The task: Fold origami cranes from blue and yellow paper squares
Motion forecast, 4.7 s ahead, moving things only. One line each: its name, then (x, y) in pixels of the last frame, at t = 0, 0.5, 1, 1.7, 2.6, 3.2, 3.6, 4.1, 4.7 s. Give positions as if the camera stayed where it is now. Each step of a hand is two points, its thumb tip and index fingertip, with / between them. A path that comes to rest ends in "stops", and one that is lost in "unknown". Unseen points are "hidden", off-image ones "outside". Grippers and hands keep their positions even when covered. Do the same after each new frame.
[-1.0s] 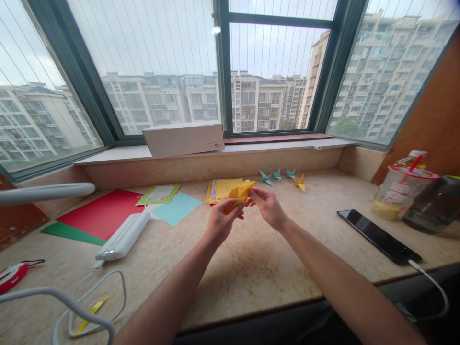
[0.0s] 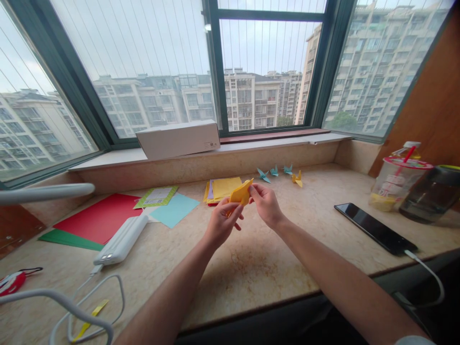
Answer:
partly folded yellow origami paper: (241, 193) (242, 195) (234, 195) (227, 190) (240, 190) (242, 187) (244, 183) (220, 193) (234, 200)
left hand: (245, 207)/(246, 214) (241, 204)/(237, 200) (225, 193)/(236, 200) (233, 200)/(222, 185) (247, 209)/(248, 208) (230, 196)/(233, 200) (216, 191)/(226, 193) (218, 192)/(224, 194) (229, 197)/(226, 188)
right hand: (248, 186)/(244, 191) (245, 189)/(248, 179) (243, 205)/(241, 207) (239, 202)/(232, 198) (244, 191)/(243, 191) (245, 192)/(245, 188) (247, 190)/(247, 186) (238, 205)/(235, 201) (239, 203)/(240, 198)

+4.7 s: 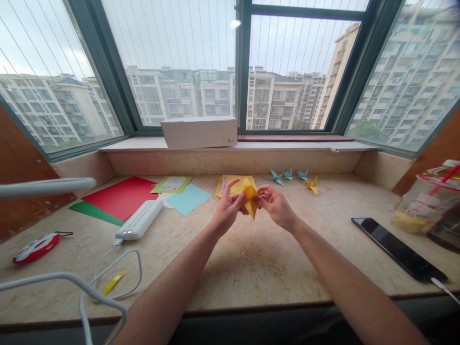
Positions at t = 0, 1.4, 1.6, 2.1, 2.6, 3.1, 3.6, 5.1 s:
partly folded yellow origami paper: (249, 196) (253, 200) (250, 194) (245, 196) (247, 201) (236, 196) (243, 200) (249, 222)
left hand: (246, 193)/(241, 183) (254, 200)/(249, 196) (252, 198)/(240, 185) (254, 198)/(254, 201) (251, 196)/(255, 200) (245, 194)/(249, 195) (249, 198)/(251, 202) (248, 229)/(248, 235)
right hand: (254, 199)/(255, 195) (256, 193)/(255, 191) (256, 194)/(256, 188) (257, 197)/(255, 196) (257, 200)/(250, 196) (254, 206)/(244, 200) (250, 198)/(250, 198) (254, 229)/(251, 231)

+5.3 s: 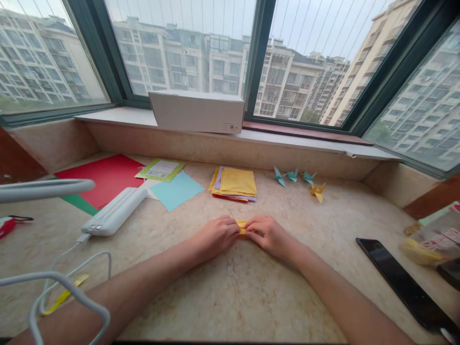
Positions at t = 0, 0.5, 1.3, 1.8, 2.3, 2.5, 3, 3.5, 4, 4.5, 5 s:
partly folded yellow origami paper: (242, 228) (243, 229) (242, 229) (242, 229) (242, 230) (242, 229) (244, 217) (244, 216) (238, 224) (240, 227) (243, 227)
left hand: (239, 235)/(239, 241) (241, 238)/(246, 239) (241, 239)/(240, 240) (240, 233)/(242, 234) (240, 226)/(240, 227) (239, 227)/(238, 227) (238, 223)/(238, 226) (235, 221)/(239, 219) (236, 225)/(240, 220) (239, 236)/(231, 238) (241, 230)/(238, 230)
right hand: (246, 235)/(244, 238) (246, 230)/(244, 228) (250, 237)/(244, 238) (247, 231)/(244, 232) (245, 225)/(242, 224) (244, 226)/(243, 227) (248, 225)/(244, 226) (244, 230)/(239, 217) (248, 232)/(237, 230) (244, 239)/(243, 240) (244, 234)/(245, 234)

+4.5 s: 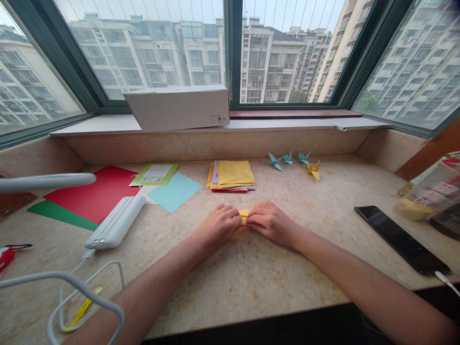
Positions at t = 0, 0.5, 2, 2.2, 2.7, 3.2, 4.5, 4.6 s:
partly folded yellow origami paper: (244, 217) (246, 216) (248, 220) (246, 220) (247, 221) (247, 222) (249, 206) (248, 205)
left hand: (244, 225)/(236, 228) (244, 219)/(242, 220) (246, 227)/(249, 226) (244, 222)/(245, 222) (246, 219)/(243, 220) (246, 220)/(244, 223) (246, 208)/(245, 211) (245, 206)/(245, 209)
right hand: (249, 227)/(248, 228) (248, 222)/(249, 223) (251, 225)/(247, 225) (250, 218)/(249, 222) (248, 218)/(249, 221) (249, 220)/(249, 222) (250, 209)/(251, 200) (251, 209)/(250, 200)

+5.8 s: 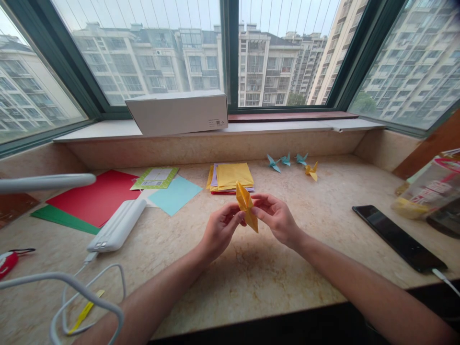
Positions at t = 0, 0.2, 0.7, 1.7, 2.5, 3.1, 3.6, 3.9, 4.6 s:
left hand: (246, 213)/(247, 211) (246, 212)/(245, 211) (249, 218)/(245, 216) (246, 214)/(242, 212) (244, 214)/(250, 209) (244, 217)/(245, 217) (246, 215)/(249, 213) (242, 212)/(246, 206) (246, 215)/(242, 202)
right hand: (253, 210)/(251, 200) (251, 211)/(251, 203) (249, 214)/(247, 208) (249, 214)/(248, 211) (249, 217)/(249, 210) (252, 216)/(253, 213) (250, 213)/(252, 210) (250, 212)/(256, 204) (251, 214)/(251, 207)

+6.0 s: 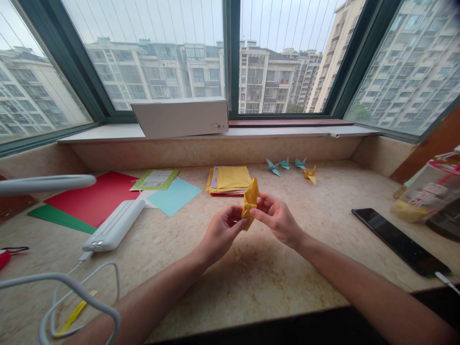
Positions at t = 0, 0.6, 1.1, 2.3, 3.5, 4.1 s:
partly folded yellow origami paper: (250, 204) (253, 208) (251, 215) (244, 207) (249, 205) (247, 204)
left hand: (252, 220)/(250, 216) (246, 216)/(247, 215) (249, 223)/(247, 212) (244, 210)/(237, 210) (244, 214)/(248, 210) (245, 214)/(240, 202)
right hand: (251, 212)/(250, 198) (251, 217)/(249, 214) (255, 220)/(247, 212) (249, 217)/(248, 206) (254, 211)/(251, 206) (253, 212)/(255, 204)

